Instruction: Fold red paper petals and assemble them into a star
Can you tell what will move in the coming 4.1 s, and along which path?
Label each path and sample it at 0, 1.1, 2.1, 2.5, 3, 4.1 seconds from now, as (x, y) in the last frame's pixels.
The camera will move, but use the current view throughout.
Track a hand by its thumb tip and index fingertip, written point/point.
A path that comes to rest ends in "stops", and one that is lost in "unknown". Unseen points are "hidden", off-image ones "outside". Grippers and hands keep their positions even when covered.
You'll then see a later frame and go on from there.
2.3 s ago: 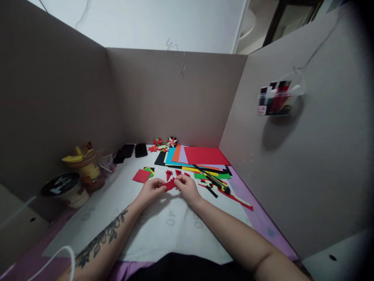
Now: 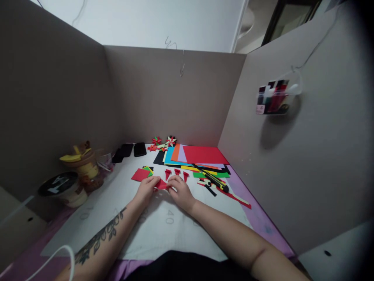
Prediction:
red paper square: (162, 185) (167, 182) (156, 173) (157, 173) (165, 178) (163, 183)
left hand: (161, 177)/(159, 183) (168, 187)/(165, 186) (160, 178)/(154, 175) (160, 178)/(154, 174) (162, 184)/(161, 179) (156, 187)/(160, 184)
right hand: (170, 188)/(166, 187) (175, 178)/(175, 180) (182, 173)/(180, 175) (165, 199)/(167, 185) (176, 180)/(173, 171) (172, 181)/(169, 183)

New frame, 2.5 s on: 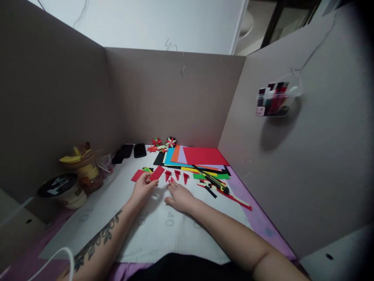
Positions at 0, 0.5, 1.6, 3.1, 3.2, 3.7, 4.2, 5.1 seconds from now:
red paper square: (157, 174) (164, 179) (163, 184) (164, 193) (164, 195) stops
left hand: (160, 180)/(154, 175) (162, 186)/(160, 180) (155, 188)/(160, 185) (156, 200)/(163, 200) (158, 205)/(165, 203) (155, 212)/(163, 211) stops
right hand: (165, 200)/(167, 186) (176, 182)/(173, 172) (172, 182)/(169, 184) (168, 202)/(164, 202) (168, 202)/(165, 203) (169, 199)/(169, 201) (169, 197)/(169, 199) (176, 196)/(171, 193)

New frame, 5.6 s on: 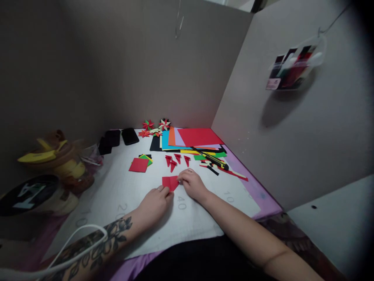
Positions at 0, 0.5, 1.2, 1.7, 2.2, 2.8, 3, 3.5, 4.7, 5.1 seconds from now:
red paper square: (170, 183) (169, 185) (169, 185) (166, 178) (161, 178) (156, 173) (157, 169) (162, 162) (124, 152) (148, 157)
stack of small colored paper squares: (140, 164) (140, 164) (140, 164) (140, 164) (140, 164) (140, 164) (140, 164) (140, 164) (126, 164) (117, 167)
left hand: (167, 201)/(172, 198) (162, 189)/(170, 188) (167, 192)/(167, 193) (161, 187)/(161, 188) (158, 185)/(159, 187) (154, 179)/(155, 182) (155, 174)/(156, 176) (158, 168)/(160, 169) (118, 155)/(118, 154) (145, 165)/(147, 165)
right hand: (184, 180)/(177, 182) (180, 188)/(172, 191) (177, 194)/(171, 196) (178, 191)/(168, 189) (171, 190)/(161, 186) (167, 183)/(159, 182) (167, 181)/(158, 177) (168, 170)/(163, 166) (128, 175)/(132, 159) (159, 167)/(152, 166)

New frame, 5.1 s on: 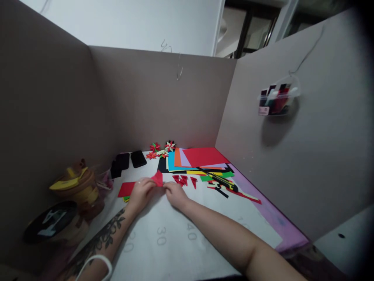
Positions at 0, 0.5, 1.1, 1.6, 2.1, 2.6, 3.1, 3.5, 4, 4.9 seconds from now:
red paper square: (157, 179) (162, 188) (163, 188) (164, 188) (164, 188) (164, 187) (164, 187) (163, 188) (163, 189) (168, 192)
left hand: (155, 187)/(157, 187) (157, 192)/(161, 194) (161, 190)/(160, 194) (161, 191)/(160, 193) (161, 189)/(159, 192) (161, 189)/(159, 192) (161, 189)/(159, 192) (155, 190)/(160, 186) (153, 190)/(159, 188) (167, 191)/(167, 186)
right hand: (168, 190)/(161, 188) (170, 196)/(162, 196) (171, 197)/(162, 197) (170, 197)/(163, 197) (170, 198)/(163, 199) (170, 198)/(162, 195) (171, 198)/(162, 197) (169, 198)/(161, 196) (173, 197)/(164, 196) (174, 191)/(175, 186)

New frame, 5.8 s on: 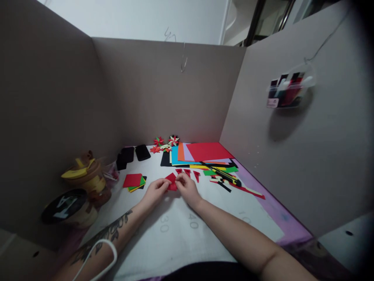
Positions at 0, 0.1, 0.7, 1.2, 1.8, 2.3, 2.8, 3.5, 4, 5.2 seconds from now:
left hand: (168, 182)/(171, 184) (169, 180)/(171, 182) (166, 179)/(170, 182) (169, 189)/(170, 182) (167, 187)/(167, 178) (168, 188)/(169, 177) (169, 189)/(172, 185) (168, 189)/(170, 181) (163, 196)/(173, 195) (166, 196)/(173, 195)
right hand: (177, 181)/(177, 181) (177, 181)/(173, 179) (176, 182)/(175, 181) (173, 182)/(178, 183) (175, 181)/(172, 182) (176, 186)/(171, 182) (178, 186)/(172, 182) (174, 188)/(170, 191) (176, 187)/(174, 190) (176, 184)/(175, 188)

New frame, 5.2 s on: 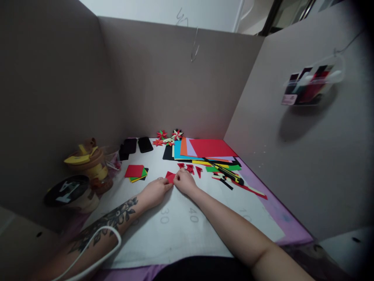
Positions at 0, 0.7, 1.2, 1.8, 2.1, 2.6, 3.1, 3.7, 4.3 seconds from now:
left hand: (167, 189)/(174, 188) (169, 189)/(172, 190) (165, 186)/(169, 184) (168, 182)/(167, 185) (168, 179)/(166, 183) (168, 179)/(167, 182) (168, 178)/(166, 181) (165, 178)/(165, 177) (163, 181)/(171, 182)
right hand: (177, 178)/(176, 181) (176, 179)/(178, 174) (177, 184)/(170, 186) (177, 185)/(170, 185) (178, 185)/(170, 186) (180, 185)/(170, 185) (178, 184)/(170, 185) (175, 187)/(168, 186) (179, 185)/(173, 186)

